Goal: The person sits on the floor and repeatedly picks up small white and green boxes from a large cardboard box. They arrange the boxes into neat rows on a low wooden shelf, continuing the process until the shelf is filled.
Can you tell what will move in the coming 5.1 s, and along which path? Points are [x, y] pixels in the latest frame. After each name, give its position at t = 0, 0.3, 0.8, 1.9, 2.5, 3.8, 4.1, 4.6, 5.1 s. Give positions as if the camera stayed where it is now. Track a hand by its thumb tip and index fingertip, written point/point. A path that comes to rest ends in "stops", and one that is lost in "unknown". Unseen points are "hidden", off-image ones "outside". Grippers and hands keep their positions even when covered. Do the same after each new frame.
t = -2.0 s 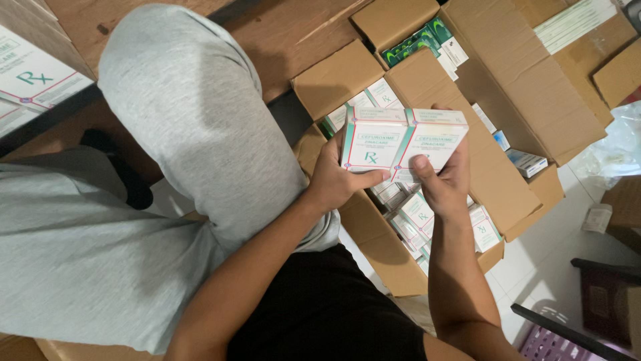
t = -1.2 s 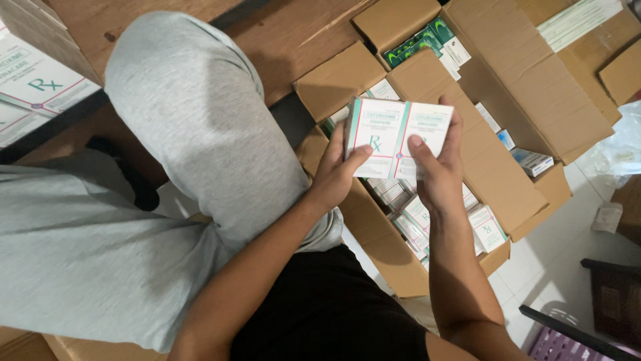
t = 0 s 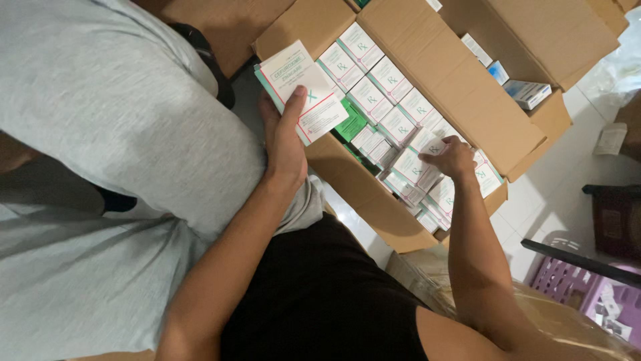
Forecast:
white and green medicine box: [264, 80] [270, 78] [300, 94] hidden [301, 96] hidden hidden outside hidden
white and green medicine box: [302, 92] [307, 91] [322, 92] [362, 100] [317, 95] outside outside outside hidden
white and green medicine box: [431, 146] [425, 143] [369, 103] [320, 109] [341, 104] outside outside outside hidden
white and green medicine box: [411, 166] [411, 166] [411, 166] [402, 176] [380, 121] outside outside [194, 345] [23, 75]
left hand: [297, 92]/[280, 79] [303, 92]/[285, 74] [333, 103]/[306, 83] [309, 116]/[333, 100] [351, 115]/[296, 64] outside outside outside unknown
right hand: [421, 161]/[447, 143] [424, 153]/[447, 133] [378, 121]/[376, 91] [395, 186]/[410, 163] [377, 98]/[379, 75] [182, 251]/[72, 31] [174, 293]/[45, 255] [141, 217]/[83, 54] unknown

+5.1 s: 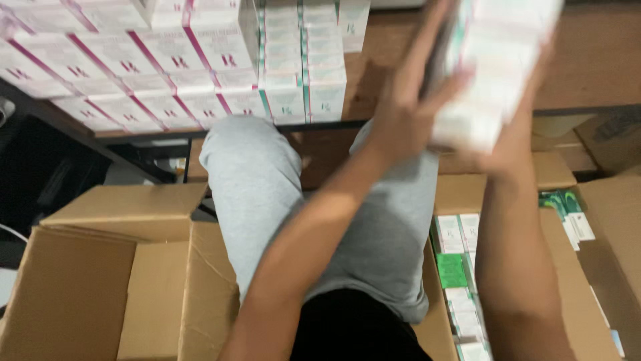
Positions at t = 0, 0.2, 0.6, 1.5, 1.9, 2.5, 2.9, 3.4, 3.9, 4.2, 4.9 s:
white and green medicine box: [511, 15] [437, 11] [371, 7] [382, 29] hidden hidden hidden hidden hidden hidden hidden
white and green medicine box: [498, 52] outside [375, 22] [381, 44] hidden hidden hidden hidden hidden hidden hidden
white and green medicine box: [484, 88] [425, 26] [379, 38] [380, 58] hidden hidden hidden hidden hidden hidden hidden
white and green medicine box: [469, 125] [411, 61] [376, 67] [373, 78] stops
white and green medicine box: hidden hidden hidden hidden hidden [504, 255] [494, 262] [506, 222] [499, 199] [496, 195] [507, 177]
left hand: [461, 74]/[444, 17] outside [349, 69]/[335, 2] [376, 99]/[380, 12] [518, 193]/[524, 152] [474, 233]/[466, 227] [474, 237]/[464, 226] [481, 228]/[464, 217] [459, 199]/[473, 205] [466, 208]/[464, 203] [497, 232]/[480, 201]
right hand: [432, 133]/[519, 29] [408, 64]/outside [372, 73]/[387, 35] [385, 100]/[408, 41] [430, 248]/[445, 215] [477, 272]/[508, 266] [470, 284]/[501, 275] [485, 262]/[499, 242] [444, 244]/[466, 238] [471, 247]/[476, 248] [507, 239]/[526, 225]

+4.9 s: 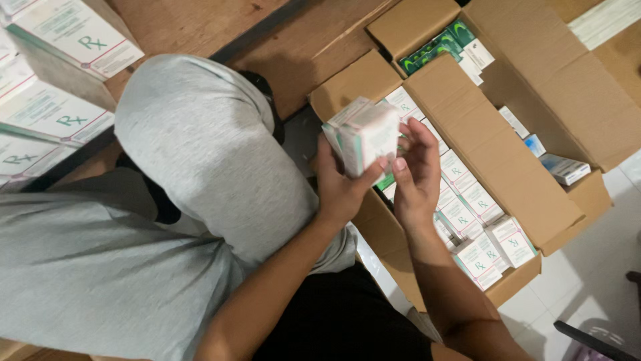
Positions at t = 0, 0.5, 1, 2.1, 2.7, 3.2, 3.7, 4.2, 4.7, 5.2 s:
white and green medicine box: [344, 124] [329, 144] [313, 161] hidden outside outside outside hidden hidden hidden
white and green medicine box: [372, 138] [364, 142] [367, 146] [148, 108] [137, 110] [88, 96] [114, 92] stops
left hand: [383, 161]/[353, 127] [377, 161]/[343, 124] [364, 142]/[341, 125] [147, 138]/outside [77, 135]/outside [69, 136]/outside [372, 171]/[405, 111] [355, 161]/[357, 157] [347, 150]/[342, 146] [366, 152]/[344, 140]
right hand: [396, 164]/[411, 126] [447, 146]/[397, 110] [359, 137]/[369, 132] [172, 120]/[82, 41] [160, 115]/[138, 42] [139, 103]/[121, 51] [347, 156]/[256, 40] [426, 157]/[436, 141] [385, 145]/[397, 125] [387, 155]/[404, 125]

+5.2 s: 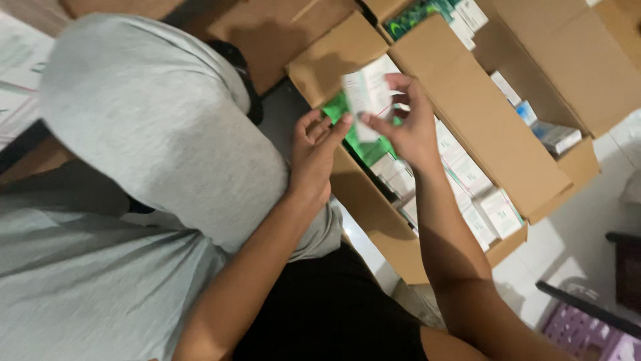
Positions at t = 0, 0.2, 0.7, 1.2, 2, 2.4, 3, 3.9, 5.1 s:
white and green medicine box: [368, 103] [344, 142] [329, 130] [333, 122] [310, 111] [355, 113] [361, 112] [348, 110] [302, 121]
white and green medicine box: [384, 68] [384, 68] [377, 73] [412, 60] [339, 109] [321, 118] [323, 117] [316, 110] [326, 114]
white and green medicine box: [409, 112] [409, 112] [409, 112] [409, 112] [409, 112] [409, 112] [409, 112] [410, 110] [361, 105]
left hand: [344, 123]/[320, 110] [353, 136]/[342, 111] [310, 115]/[323, 105] [312, 117]/[327, 110] [327, 126]/[327, 111] [300, 134]/[325, 118] [301, 131]/[319, 105] [306, 128]/[319, 115] [349, 134]/[315, 109]
right hand: [368, 126]/[386, 90] [412, 110]/[389, 90] [367, 101]/[386, 76] [404, 86]/[437, 64] [368, 125]/[367, 106] [336, 172]/[356, 114] [335, 170]/[358, 120] [383, 102]/[393, 94] [378, 103]/[379, 74]

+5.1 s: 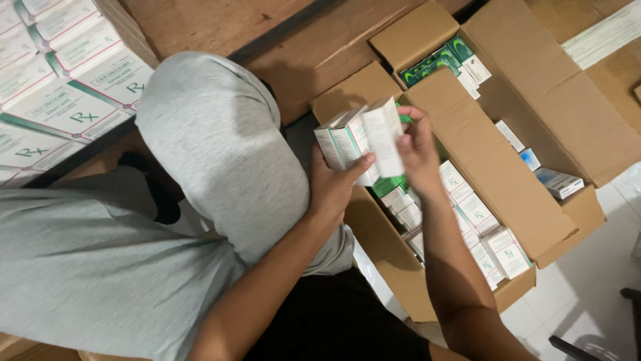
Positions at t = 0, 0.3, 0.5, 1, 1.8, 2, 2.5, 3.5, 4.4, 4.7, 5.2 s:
white and green medicine box: [330, 145] [335, 144] [344, 144] [324, 133] [329, 144] [345, 143] [354, 129] [266, 228] hidden hidden hidden
white and green medicine box: [353, 140] [357, 142] [361, 146] [331, 130] [348, 141] [366, 145] [371, 150] [280, 276] outside hidden hidden
white and green medicine box: [384, 136] [385, 148] [382, 159] [361, 143] [374, 151] [389, 149] [394, 168] [298, 321] outside hidden hidden
white and green medicine box: hidden hidden [443, 193] [426, 192] [418, 162] [415, 154] [413, 207] outside outside hidden hidden
left hand: [372, 158]/[343, 136] [379, 162]/[353, 139] [387, 172]/[353, 133] [358, 158]/[348, 132] [375, 164]/[338, 135] [389, 176]/[352, 140] [367, 229]/[328, 134] outside/[109, 330] outside outside outside
right hand: [400, 134]/[401, 110] [392, 146]/[388, 124] [413, 147]/[377, 136] [426, 207]/[436, 181] [426, 170]/[431, 145] [406, 175]/[414, 130] [407, 234]/[415, 153] [338, 228]/[279, 191] unknown

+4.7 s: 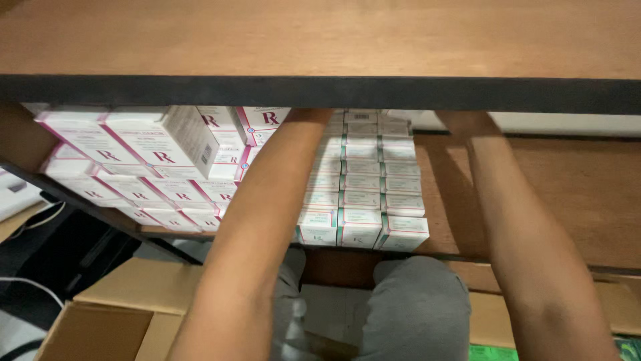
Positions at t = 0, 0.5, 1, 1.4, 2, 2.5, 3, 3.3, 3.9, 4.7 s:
left hand: [352, 64]/[334, 55] [332, 80]/[315, 76] [330, 84]/[315, 78] [330, 87]/[316, 80] [330, 87]/[317, 74] [345, 79]/[336, 57] [400, 94]/[398, 58] [510, 325]/[534, 292] outside outside/[504, 354]
right hand: [416, 100]/[440, 66] [423, 101]/[444, 77] [423, 103]/[443, 81] [422, 104]/[441, 82] [408, 101]/[423, 78] [416, 100]/[434, 71] [462, 100]/[480, 77] [501, 319]/[508, 309] outside outside

